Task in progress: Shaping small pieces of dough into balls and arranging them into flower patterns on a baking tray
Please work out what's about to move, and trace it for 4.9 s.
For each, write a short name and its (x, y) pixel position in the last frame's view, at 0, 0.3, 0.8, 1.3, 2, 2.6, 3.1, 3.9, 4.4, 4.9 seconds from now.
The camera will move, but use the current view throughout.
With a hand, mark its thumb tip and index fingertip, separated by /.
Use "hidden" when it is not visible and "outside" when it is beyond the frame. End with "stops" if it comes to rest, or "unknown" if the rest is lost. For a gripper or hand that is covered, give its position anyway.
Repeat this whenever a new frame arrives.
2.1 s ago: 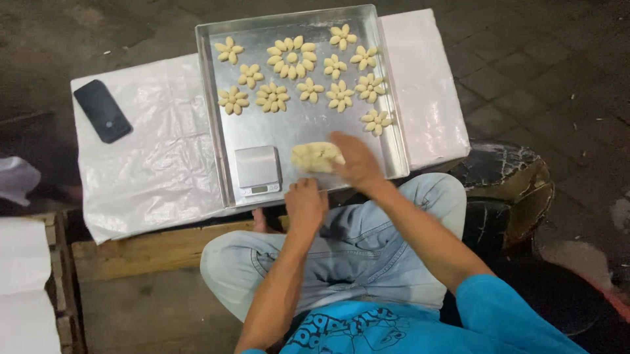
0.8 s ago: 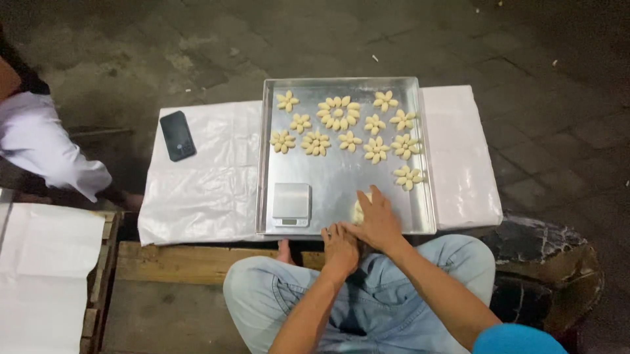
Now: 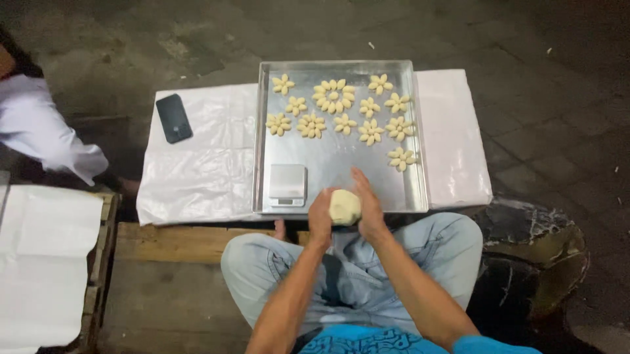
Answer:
large lump of pale dough: (345, 206) (351, 205) (349, 212) (339, 200) (343, 178) (356, 200) (350, 204) (348, 180) (337, 173) (345, 186)
left hand: (330, 189)/(340, 186) (361, 209)/(340, 188) (349, 194)/(348, 200) (355, 197)/(337, 182) (336, 162)/(337, 162) (341, 170)/(363, 181) (344, 176)/(344, 190) (353, 221)/(339, 203) (361, 231)/(341, 208) (348, 229)/(341, 212)
right hand: (357, 183)/(351, 172) (355, 183)/(340, 189) (359, 190)/(352, 195) (358, 187)/(349, 182) (366, 172)/(356, 176) (371, 177)/(362, 181) (360, 178)/(354, 184) (338, 186)/(348, 172) (328, 153)/(335, 157) (334, 196)/(336, 173)

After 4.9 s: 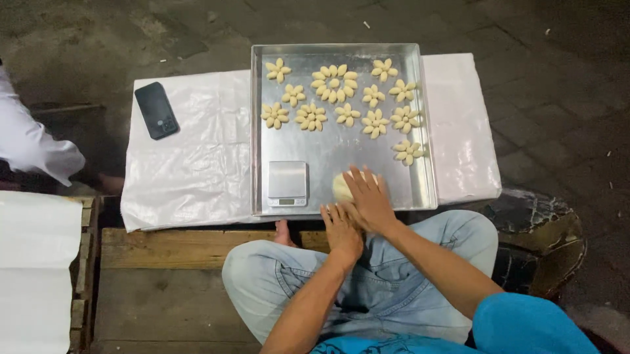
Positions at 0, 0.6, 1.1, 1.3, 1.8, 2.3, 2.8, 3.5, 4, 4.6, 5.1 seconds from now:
large lump of pale dough: (354, 187) (345, 176) (342, 178) (340, 161) (343, 181) (331, 163) (338, 175) (337, 183) (335, 177) stops
right hand: (342, 198)/(344, 173) (336, 192)/(335, 165) (333, 185)/(338, 163) (319, 159)/(335, 153) (335, 189)/(328, 174) (311, 146)/(314, 122) (326, 183)/(323, 159) (324, 197)/(322, 169) (325, 194)/(326, 167) (347, 184)/(363, 168) (349, 182)/(352, 162)

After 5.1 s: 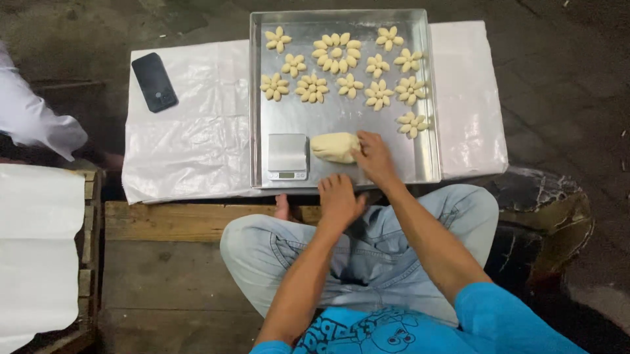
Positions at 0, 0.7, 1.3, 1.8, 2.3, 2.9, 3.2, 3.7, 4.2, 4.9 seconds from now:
small dough piece: hidden hidden (372, 163) (319, 146) (291, 149) (367, 173) (370, 171) (372, 164) (372, 175) (366, 168)
left hand: (361, 200)/(343, 179) (352, 163)/(363, 147) (358, 163)/(355, 145) (319, 152)/(319, 149) (289, 151)/(284, 147) (369, 170)/(369, 162) (368, 165)/(366, 164) (372, 164)/(370, 158) (359, 158)/(360, 155) (366, 148)/(374, 152)
right hand: (348, 153)/(352, 133) (362, 158)/(364, 150) (372, 164)/(373, 157) (389, 175)/(389, 172) (380, 179)/(379, 177) (374, 176)/(377, 170) (369, 174)/(376, 162) (372, 168)/(381, 155) (372, 177)/(374, 173) (365, 171)/(372, 165)

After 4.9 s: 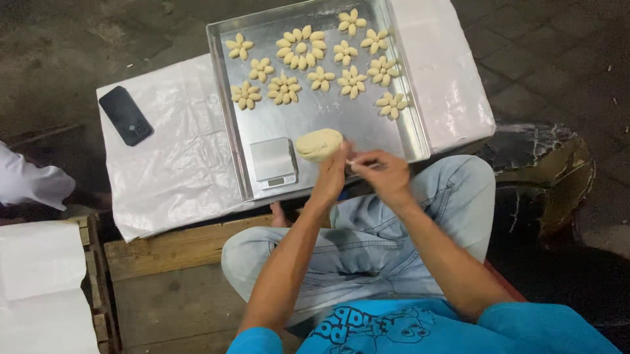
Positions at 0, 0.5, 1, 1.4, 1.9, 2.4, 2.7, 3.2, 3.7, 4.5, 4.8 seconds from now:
small dough piece: (350, 162) hidden hidden hidden hidden (338, 144) (339, 138) (337, 147) (344, 142) hidden hidden
left hand: (346, 143)/(356, 144) (338, 179)/(335, 142) (346, 170)/(350, 141) (341, 147)/(352, 153) (333, 148)/(356, 150) (320, 135)/(319, 134) (334, 140)/(335, 135) (328, 142)/(332, 138) (340, 143)/(342, 136) (334, 168)/(334, 137) (328, 149)/(348, 134)
right hand: (350, 166)/(356, 157) (334, 155)/(334, 114) (325, 170)/(329, 122) (326, 166)/(333, 123) (328, 144)/(330, 113) (335, 149)/(339, 135) (341, 147)/(339, 138) (341, 156)/(343, 149) (343, 153)/(345, 146) (333, 149)/(334, 119) (305, 204)/(307, 147)

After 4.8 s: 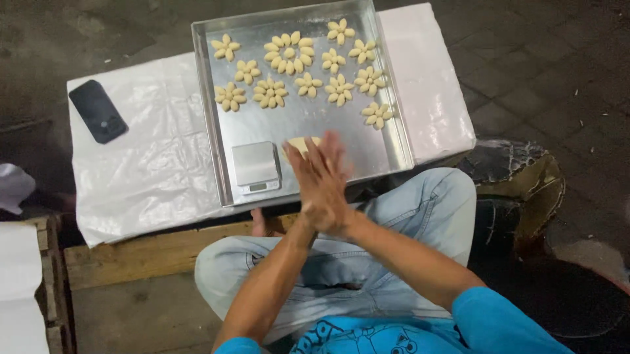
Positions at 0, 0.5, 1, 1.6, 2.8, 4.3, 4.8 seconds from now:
small dough piece: hidden hidden hidden hidden (347, 160) (348, 117) (349, 116)
left hand: (314, 157)/(335, 143) (301, 159)/(326, 145) (307, 155)/(321, 137) (296, 147)/(332, 136) (342, 154)/(345, 150) (312, 144)/(314, 139) (312, 145)/(311, 139)
right hand: (288, 214)/(293, 155) (306, 169)/(304, 123) (300, 163)/(305, 123) (322, 156)/(318, 121) (378, 109)/(358, 98) (355, 126)/(351, 122) (359, 123)/(358, 115)

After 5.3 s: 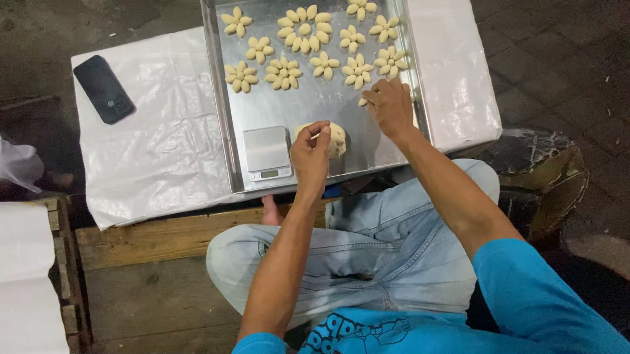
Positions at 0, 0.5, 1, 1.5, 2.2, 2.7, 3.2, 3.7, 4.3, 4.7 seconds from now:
small dough piece: hidden hidden hidden hidden (348, 150) (361, 150) (289, 139) (291, 150) (365, 181) hidden
left hand: (326, 130)/(325, 123) (333, 158)/(322, 126) (334, 151)/(335, 124) (331, 150)/(333, 122) (332, 151)/(340, 127) (351, 153)/(345, 129) (285, 138)/(284, 135) (294, 151)/(287, 152) (361, 183)/(355, 178) (374, 200)/(373, 185)
right hand: (370, 104)/(366, 98) (339, 146)/(341, 135) (341, 146)/(346, 138) (344, 150)/(339, 138) (339, 153)/(342, 146) (372, 152)/(372, 135) (403, 149)/(395, 137) (384, 164)/(381, 154) (368, 191)/(369, 177) (382, 221)/(384, 218)

